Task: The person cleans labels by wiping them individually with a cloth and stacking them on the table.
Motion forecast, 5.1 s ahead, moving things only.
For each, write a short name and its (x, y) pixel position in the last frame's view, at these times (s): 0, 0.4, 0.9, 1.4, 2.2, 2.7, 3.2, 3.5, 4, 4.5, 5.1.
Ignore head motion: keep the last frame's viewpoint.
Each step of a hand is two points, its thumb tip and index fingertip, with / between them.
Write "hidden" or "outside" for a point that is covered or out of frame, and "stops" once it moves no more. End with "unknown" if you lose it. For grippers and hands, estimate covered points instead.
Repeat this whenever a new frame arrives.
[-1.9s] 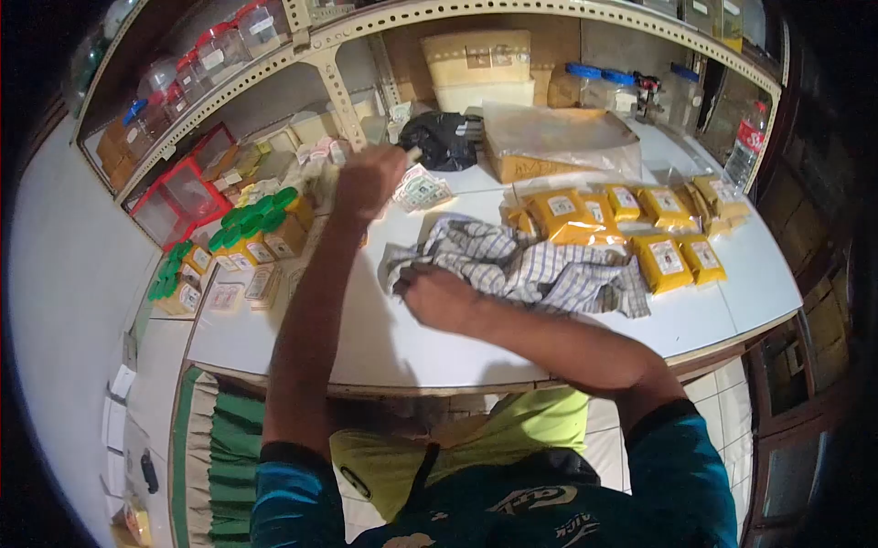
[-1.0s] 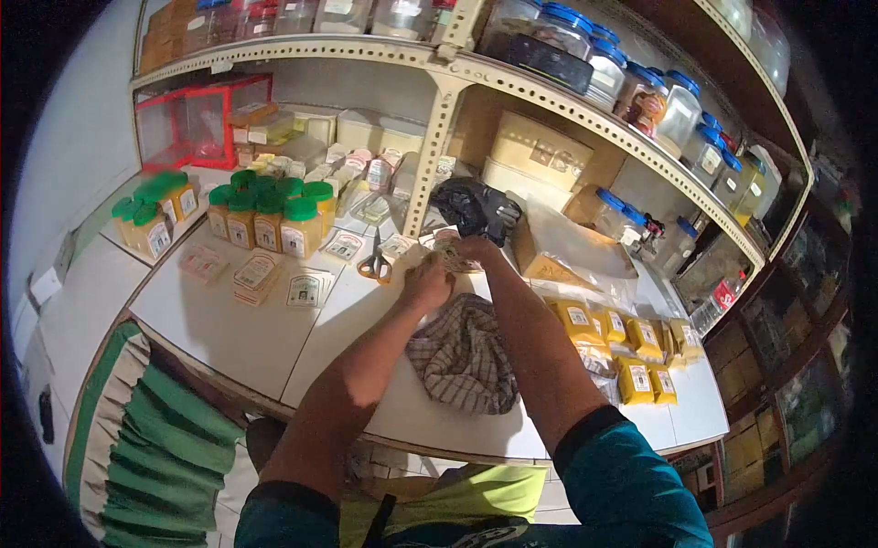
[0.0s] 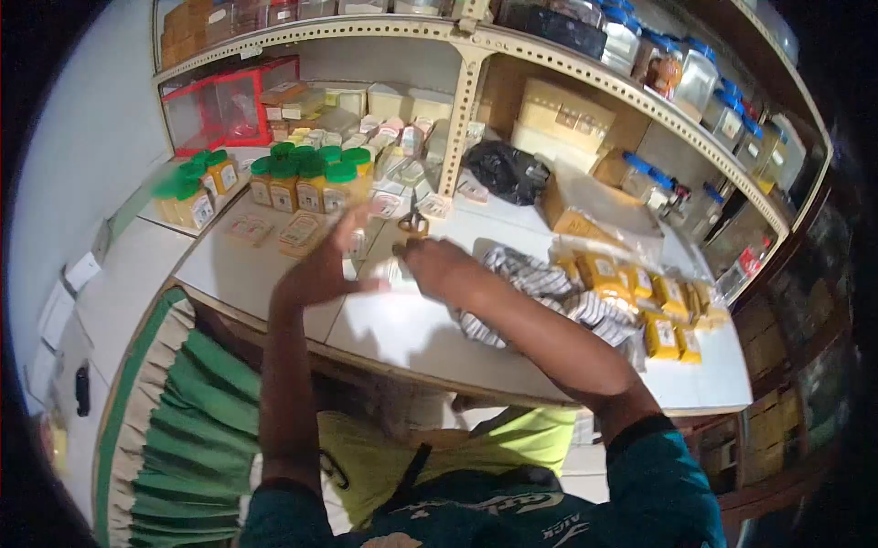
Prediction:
checkered cloth: (546, 290) (546, 290) (546, 290) (546, 290) (546, 290) (546, 290) (546, 290) (546, 290) (546, 290) (580, 312) (535, 311)
stack of green and white labels: (394, 269) (388, 294) (405, 282) (411, 277) (416, 276) (409, 254) hidden hidden hidden hidden hidden
green and white label: (349, 244) (349, 244) (349, 244) (349, 244) (349, 244) hidden hidden hidden (346, 242) (382, 281) (436, 338)
left hand: (386, 277)/(377, 198) (372, 307)/(360, 259) (391, 295)/(394, 253) (394, 288)/(391, 244) (403, 278)/(398, 254) (401, 239)/(403, 227) (405, 203)/(385, 186) (390, 191)/(379, 181) (345, 259)/(344, 252) (353, 262)/(356, 255) (430, 378)/(430, 350)
right hand: (426, 259)/(411, 245) (414, 298)/(407, 270) (415, 294)/(416, 260) (421, 284)/(424, 256) (434, 282)/(434, 263) (414, 293)/(426, 259) (389, 349)/(370, 317) (391, 346)/(378, 320) (467, 354)/(454, 333) (527, 299)/(526, 278) (441, 330)/(425, 316)

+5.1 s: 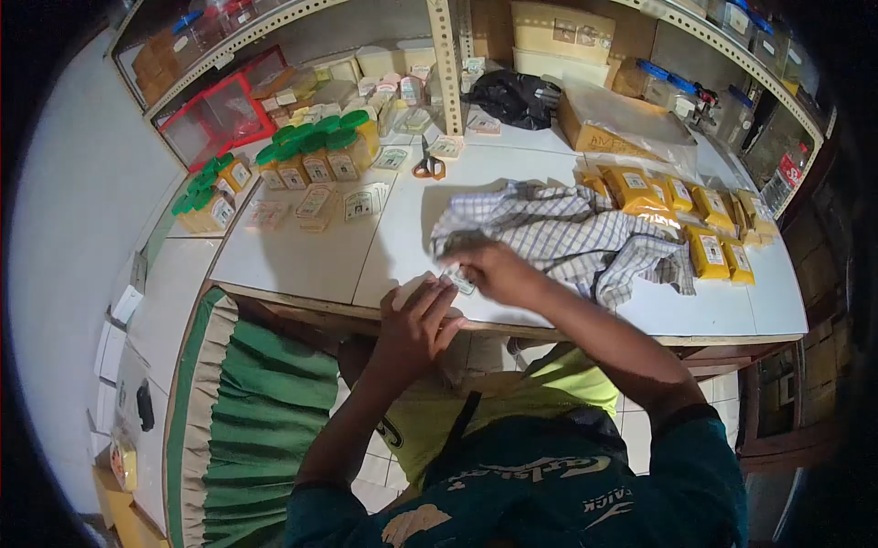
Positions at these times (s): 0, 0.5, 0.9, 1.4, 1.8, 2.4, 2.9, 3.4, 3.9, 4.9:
checkered cloth: (562, 236) (556, 237) (556, 240) (562, 241) (571, 224) (571, 223) (579, 226) (574, 225) (596, 226) (550, 226)
green and white label: (460, 279) (458, 279) (457, 279) (455, 279) (460, 266) (498, 197) (522, 149) stops
green and white label: (361, 204) (361, 204) (361, 204) (361, 204) (361, 204) hidden hidden (366, 200) (436, 238) hidden
left hand: (457, 322)/(453, 293) (456, 324)/(450, 292) (461, 329)/(450, 296) (462, 326)/(455, 293) (458, 302)/(456, 282) (442, 154)/(442, 144) (403, 195)/(405, 181) (364, 212)/(360, 209) (422, 245)/(423, 235) (475, 317)/(466, 286)
right hand: (462, 270)/(443, 258) (467, 290)/(443, 263) (462, 299)/(440, 255) (500, 298)/(474, 257) (490, 248)/(465, 215) (501, 247)/(480, 219) (501, 251)/(474, 232) (493, 243)/(474, 228) (503, 210)/(493, 198) (471, 281)/(428, 261)

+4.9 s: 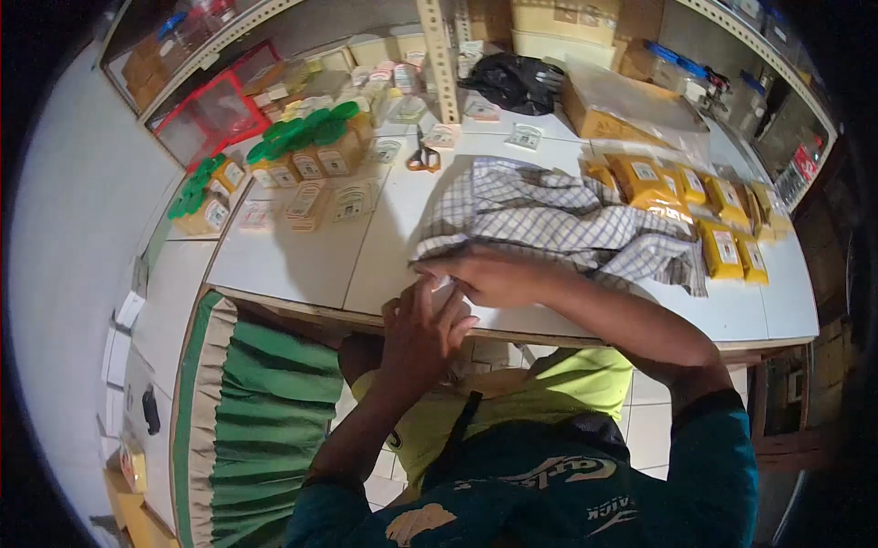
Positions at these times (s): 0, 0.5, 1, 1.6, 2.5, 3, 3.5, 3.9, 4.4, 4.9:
checkered cloth: (551, 223) (560, 223) (588, 222) (592, 225) (581, 223) (600, 235) (554, 226) (555, 228) (560, 220) (565, 219)
green and white label: hidden hidden (446, 254) (523, 129) stops
green and white label: (351, 203) (351, 203) (351, 203) (353, 200) (355, 196) (474, 252) hidden hidden hidden (471, 268)
left hand: (469, 323)/(460, 289) (468, 322)/(462, 284) (435, 281)/(442, 262) (523, 133)/(520, 126) (345, 213)/(344, 209) (456, 291)/(459, 279) (464, 314)/(461, 292) (463, 311)/(458, 289) (463, 310)/(465, 287) (461, 303)/(464, 285)
right hand: (466, 285)/(419, 264) (472, 276)/(427, 260) (489, 222)/(462, 216) (484, 230)/(464, 223) (482, 230)/(464, 220) (497, 180)/(487, 168) (477, 278)/(437, 246) (473, 281)/(440, 262) (478, 271)/(451, 263) (489, 256)/(463, 244)

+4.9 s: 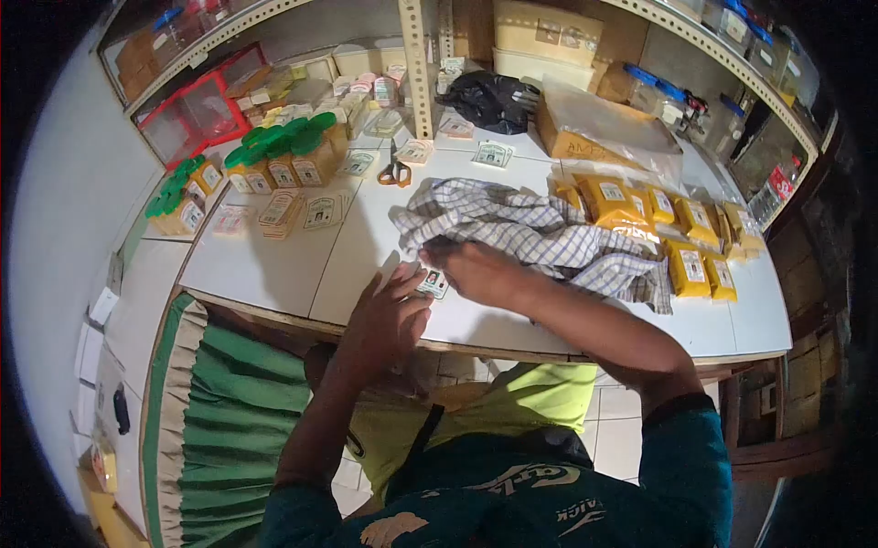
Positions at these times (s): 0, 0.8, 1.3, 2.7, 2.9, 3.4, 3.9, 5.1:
checkered cloth: (528, 237) (553, 241) (562, 244) (561, 240) (524, 245) (527, 239) (530, 235) (553, 242)
green and white label: (432, 282) (478, 192) (497, 153) (490, 152) stops
green and white label: (322, 211) (322, 211) (322, 211) (438, 274) (436, 279) (432, 290) (437, 284) (453, 263)
left hand: (423, 316)/(426, 299) (399, 229)/(408, 215) (473, 159)/(485, 149) (422, 322)/(428, 305) (427, 330)/(428, 309) (435, 331)/(430, 307) (433, 331)/(431, 307) (420, 281)/(423, 271)
right hand: (453, 271)/(427, 258) (468, 256)/(451, 244) (474, 262)/(466, 260) (453, 238)/(443, 231) (437, 299)/(406, 290) (461, 289)/(419, 275) (460, 277)/(433, 266) (476, 247)/(453, 234)

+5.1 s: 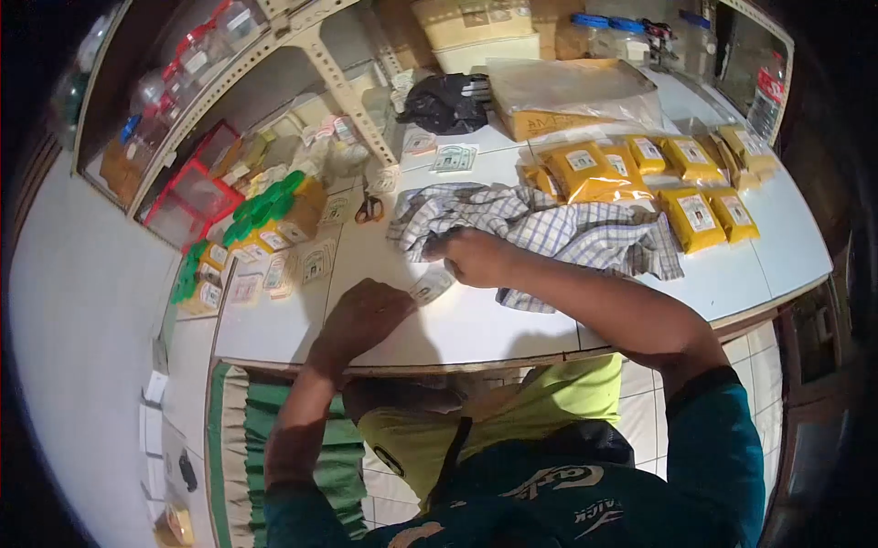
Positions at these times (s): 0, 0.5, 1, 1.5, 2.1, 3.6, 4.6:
checkered cloth: (532, 233) (539, 231) (527, 234) (516, 231) (525, 230) (491, 239) (526, 232)
green and white label: (431, 285) (459, 156) (449, 159) stops
green and white label: (316, 263) (316, 263) (316, 263) (313, 263) (298, 270) (442, 309) (440, 310)
left hand: (398, 312)/(398, 302) (432, 163)/(436, 155) (309, 278)/(318, 258) (306, 285)/(303, 282) (299, 288)/(296, 284) (438, 360)/(423, 327) (419, 346)/(424, 322)
right hand: (454, 261)/(429, 255) (458, 265)/(429, 256) (453, 261)/(427, 254) (445, 259)/(428, 255) (441, 239)/(439, 235) (444, 288)/(411, 263) (455, 265)/(424, 236)

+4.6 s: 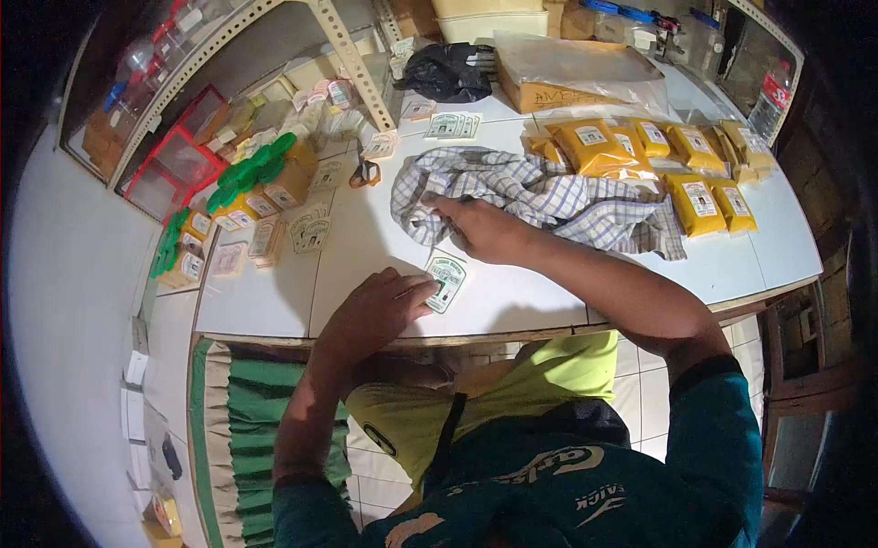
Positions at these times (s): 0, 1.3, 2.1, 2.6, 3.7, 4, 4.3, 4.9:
checkered cloth: (535, 201) (542, 201) (534, 198) (557, 204) (511, 214) (510, 215) (515, 214) (529, 206)
green and white label: (442, 279) (452, 123) stops
green and white label: (310, 233) hidden (310, 233) (399, 261) hidden hidden (428, 296) (431, 286)
left hand: (421, 317)/(426, 291) (355, 191)/(366, 170) (306, 253)/(304, 244) (371, 289)/(376, 275) (414, 319)/(410, 302) (414, 320)/(408, 310) (414, 317)/(408, 310) (407, 311)/(413, 291)
right hand: (459, 233)/(427, 200) (470, 239)/(430, 204) (443, 230)/(436, 216) (445, 197)/(445, 188) (427, 322)/(418, 270) (422, 345)/(415, 268) (431, 335)/(428, 259) (430, 264)/(439, 233)

